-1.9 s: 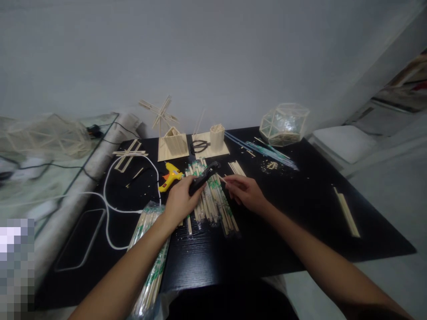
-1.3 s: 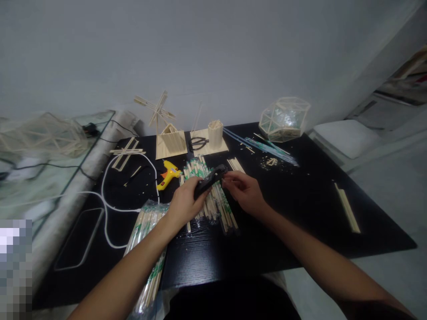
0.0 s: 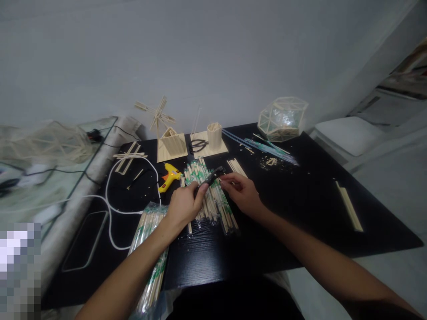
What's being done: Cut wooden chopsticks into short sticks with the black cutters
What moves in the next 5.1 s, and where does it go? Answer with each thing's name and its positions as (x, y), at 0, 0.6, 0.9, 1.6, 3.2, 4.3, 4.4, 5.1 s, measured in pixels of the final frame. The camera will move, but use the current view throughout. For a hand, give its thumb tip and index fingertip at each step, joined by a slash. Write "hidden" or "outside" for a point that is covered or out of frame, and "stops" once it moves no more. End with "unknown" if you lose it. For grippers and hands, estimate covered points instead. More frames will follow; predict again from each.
black cutters: (209, 180) (209, 180) (210, 180) (207, 178) hidden hidden (195, 169) (196, 167)
wooden chopstick: (236, 192) (235, 193) (234, 195) (236, 200) (235, 193) hidden hidden (300, 142)
right hand: (220, 183)/(219, 181) (219, 183)/(219, 183) (219, 183)/(219, 184) (223, 180)/(218, 180) (225, 187)/(218, 188) (218, 212)/(218, 212) (218, 211)/(218, 213) (286, 121)/(282, 113)

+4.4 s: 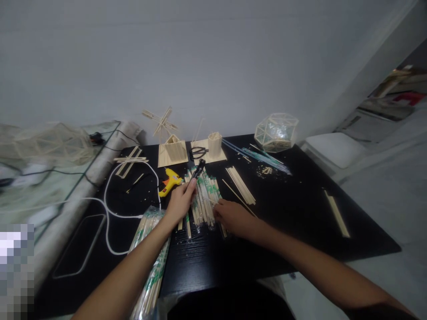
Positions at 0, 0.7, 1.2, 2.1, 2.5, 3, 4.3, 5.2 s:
black cutters: (197, 174) (198, 173) (198, 179) (184, 170) (185, 171) (188, 172) (227, 169) (220, 170)
wooden chopstick: hidden (292, 153) (229, 187) (218, 196) (218, 197) (218, 199) (232, 197) (232, 197)
wooden chopstick: (244, 185) (244, 185) (244, 185) (244, 185) (244, 185) (231, 183) (241, 197) (246, 196)
left hand: (195, 180)/(195, 196) (195, 181)/(196, 195) (204, 189)/(203, 192) (194, 181)/(192, 184) (195, 182)/(192, 186) (198, 183)/(195, 188) (238, 185)/(231, 185) (227, 183)/(223, 180)
right hand: (217, 216)/(217, 219) (280, 134)/(277, 127) (237, 185)/(236, 192) (246, 185)/(247, 186) (246, 188)/(245, 185) (237, 189)/(237, 190) (231, 204)/(231, 208) (229, 198)/(225, 199)

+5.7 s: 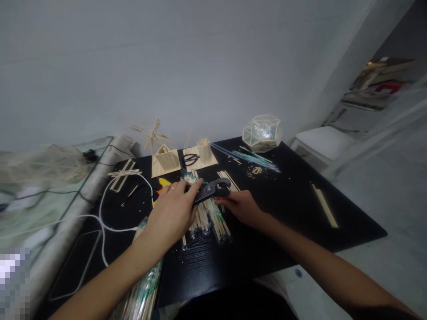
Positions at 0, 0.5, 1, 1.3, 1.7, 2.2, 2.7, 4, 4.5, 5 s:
black cutters: (211, 189) (212, 189) (211, 191) (196, 184) (199, 199) (203, 202) stops
wooden chopstick: (222, 201) (222, 201) (221, 201) (229, 205) (235, 218) (228, 220) (225, 215) (228, 216) stops
left hand: (192, 201)/(200, 180) (188, 201)/(197, 188) (181, 201)/(193, 193) (182, 195)/(183, 189) (203, 201)/(195, 210) (204, 203)/(196, 218) (206, 204)/(195, 217) (205, 205)/(195, 214) (204, 206)/(197, 212) (203, 207)/(199, 209)

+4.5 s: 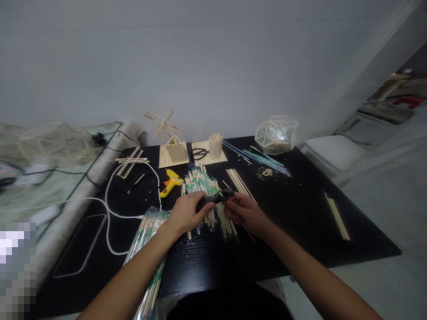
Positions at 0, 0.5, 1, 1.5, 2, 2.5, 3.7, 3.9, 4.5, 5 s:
black cutters: (214, 198) (215, 198) (216, 199) (214, 198) (213, 204) (212, 201) (207, 195) (207, 193) (205, 188) (205, 189)
wooden chopstick: (239, 219) (238, 217) (239, 221) (237, 225) (240, 240) (250, 232) (273, 170) (259, 187) (241, 199) (240, 200)
left hand: (213, 202)/(204, 207) (213, 203)/(207, 205) (214, 204)/(204, 210) (214, 202)/(203, 212) (215, 204)/(203, 218) (213, 203)/(199, 215) (208, 197)/(195, 211) (207, 194)/(195, 209) stops
right hand: (226, 201)/(229, 206) (226, 201)/(227, 206) (227, 202)/(227, 208) (225, 204)/(226, 198) (226, 214)/(221, 197) (231, 210)/(224, 189) (268, 154)/(272, 145) (252, 168)/(254, 158) (230, 183)/(224, 174) (229, 186)/(225, 178)

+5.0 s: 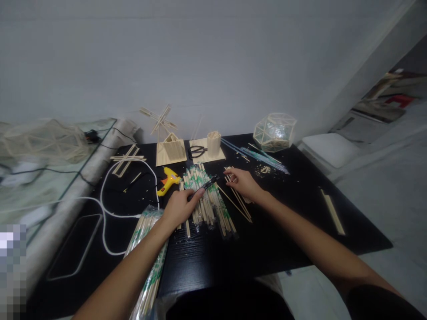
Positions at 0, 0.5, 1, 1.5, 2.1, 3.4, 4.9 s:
left hand: (203, 190)/(193, 206) (203, 189)/(192, 206) (202, 189)/(192, 205) (200, 188)/(191, 203) (201, 188)/(192, 204) (201, 189)/(193, 205) (204, 194)/(200, 193)
right hand: (228, 184)/(223, 176) (229, 184)/(226, 179) (225, 188)/(224, 186) (225, 188)/(220, 173) (231, 189)/(233, 189) (231, 187)/(231, 192) (227, 193)/(217, 186)

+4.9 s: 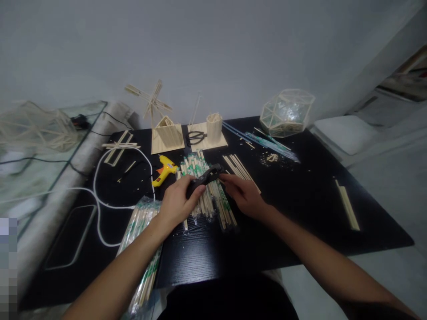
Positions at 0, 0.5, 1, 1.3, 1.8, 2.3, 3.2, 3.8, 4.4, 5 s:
wooden chopstick: (237, 190) (238, 191) (237, 192) (237, 193) (237, 193) (238, 191) (242, 194) (241, 194) (235, 201) (238, 205)
left hand: (201, 185)/(198, 183) (206, 189)/(201, 186) (206, 189)/(203, 187) (206, 189)/(203, 188) (207, 189)/(199, 196) (207, 187)/(196, 198) (208, 186)/(195, 199) (207, 186)/(193, 199) (201, 182)/(189, 193) (206, 187)/(193, 186)
right hand: (227, 185)/(216, 176) (222, 185)/(218, 181) (222, 185)/(219, 184) (222, 185)/(219, 184) (222, 185)/(219, 184) (221, 183)/(218, 184) (220, 184)/(218, 184) (219, 183)/(217, 183) (222, 181)/(217, 182) (222, 180)/(224, 191)

